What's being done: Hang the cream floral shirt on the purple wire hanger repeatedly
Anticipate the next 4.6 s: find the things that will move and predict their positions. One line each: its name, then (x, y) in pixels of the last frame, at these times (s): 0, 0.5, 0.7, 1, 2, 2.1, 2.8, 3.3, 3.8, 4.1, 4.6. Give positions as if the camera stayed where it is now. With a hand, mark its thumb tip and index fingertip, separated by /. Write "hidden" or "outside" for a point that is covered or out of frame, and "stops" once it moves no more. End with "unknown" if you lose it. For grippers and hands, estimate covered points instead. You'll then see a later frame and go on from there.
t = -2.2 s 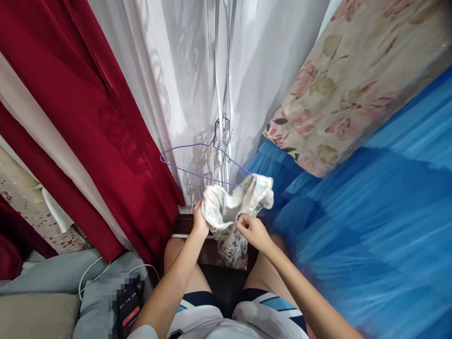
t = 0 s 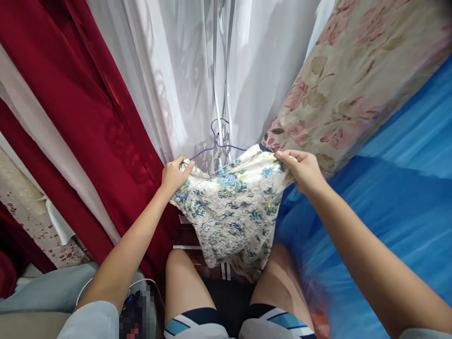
cream floral shirt: (232, 207) (209, 272) (181, 271) (241, 229) (237, 228) (235, 229) (244, 212) (235, 213) (234, 217) (236, 220) (239, 207)
purple wire hanger: (219, 151) (192, 209) (197, 202) (250, 165) (229, 166) stops
left hand: (191, 165)/(188, 167) (203, 179)/(214, 191) (227, 179)/(244, 187) (193, 186)/(214, 187) (196, 216)/(196, 215) (195, 220)/(195, 218) (221, 243)/(217, 235) (239, 251)/(242, 252) (230, 203)/(232, 193) (230, 173)/(232, 178) (176, 186)/(180, 190)
right hand: (273, 156)/(273, 164) (229, 211)/(223, 196) (244, 214)/(240, 224) (290, 191)/(285, 199) unknown

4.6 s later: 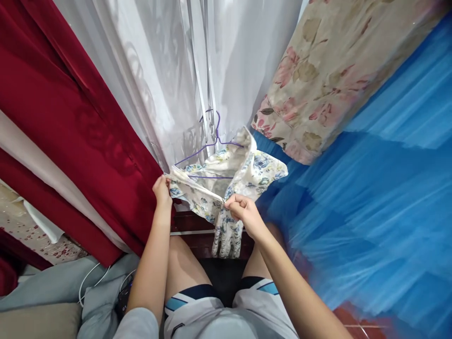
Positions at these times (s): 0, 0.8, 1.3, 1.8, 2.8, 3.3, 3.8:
cream floral shirt: (227, 193) (245, 221) (259, 246) (233, 227) (214, 207) (230, 201) (225, 203)

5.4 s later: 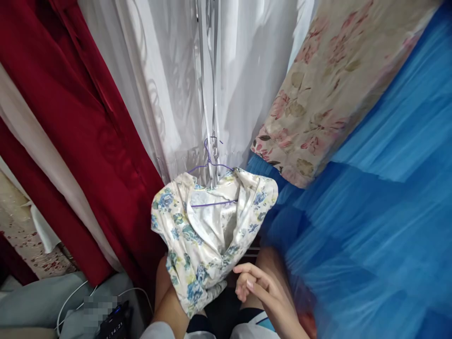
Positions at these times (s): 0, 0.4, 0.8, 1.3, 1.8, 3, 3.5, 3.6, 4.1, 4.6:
cream floral shirt: hidden (205, 230) (208, 225) (209, 217) (210, 220) (224, 224) (234, 267) (248, 255) (229, 217) (212, 216)
right hand: (247, 279)/(235, 274) (226, 250)/(227, 243) (216, 245)/(222, 257) (219, 223)/(223, 234) (210, 186)/(211, 191) (216, 236)/(218, 242) (232, 243)/(230, 248) (253, 234)/(253, 239) (240, 176)/(243, 179) (237, 184)/(233, 184)

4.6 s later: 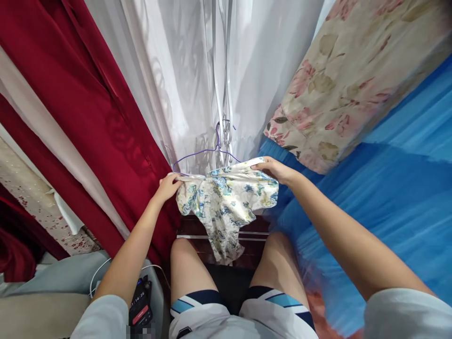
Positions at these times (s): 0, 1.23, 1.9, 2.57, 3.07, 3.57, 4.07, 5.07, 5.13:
cream floral shirt: (225, 202) (226, 215) (213, 246) (233, 217) (226, 210) (244, 200) (237, 197) (238, 203) (239, 205)
purple wire hanger: (218, 156) (194, 166) (235, 188) (232, 153) stops
left hand: (180, 180)/(181, 180) (191, 159)/(190, 169) (241, 185)/(245, 175) unknown
right hand: (252, 170)/(248, 170) (247, 172)/(239, 181) (294, 207)/(286, 213) (290, 173)/(282, 175) (230, 216)/(231, 221) (231, 225)/(235, 235) (238, 161)/(240, 169) (232, 175)/(235, 178) (231, 175)/(234, 179)

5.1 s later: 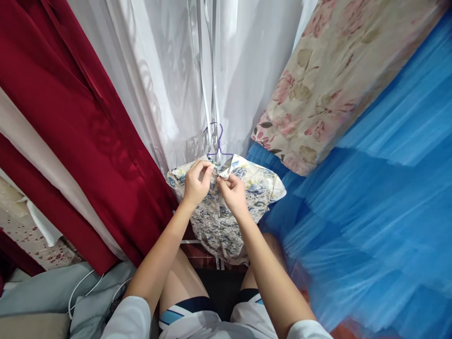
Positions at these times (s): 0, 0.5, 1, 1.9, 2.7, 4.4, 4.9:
cream floral shirt: (226, 207) (224, 193) (244, 217) (279, 228) (217, 198) hidden hidden
left hand: (215, 168)/(216, 170) (166, 168)/(168, 170) (222, 202)/(224, 206) (236, 242)/(227, 238) (163, 167)/(168, 162) unknown
right hand: (218, 178)/(222, 182) (215, 212)/(220, 217) (234, 230)/(231, 225) (305, 207)/(306, 206) (246, 167)/(238, 164) (281, 272)/(252, 249) (270, 269)/(246, 256)

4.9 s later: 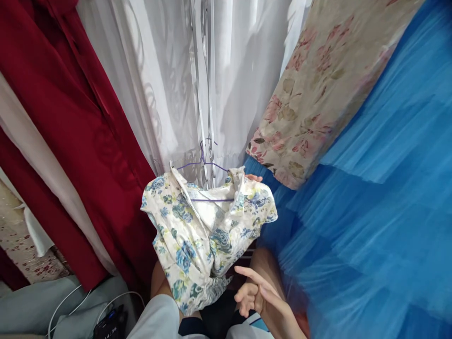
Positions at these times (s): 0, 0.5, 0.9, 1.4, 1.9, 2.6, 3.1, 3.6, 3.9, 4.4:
cream floral shirt: hidden (202, 229) (202, 227) (206, 218) (205, 223) (217, 216) (224, 258) (240, 233) (229, 217) (207, 210)
right hand: (258, 283)/(236, 270) (220, 246)/(221, 247) (212, 248)/(216, 257) (210, 187)/(214, 196) (206, 188)/(209, 194) (215, 222)/(218, 227) (221, 244)/(218, 240) (253, 199)/(254, 200) (236, 177)/(236, 177) (230, 181)/(230, 182)

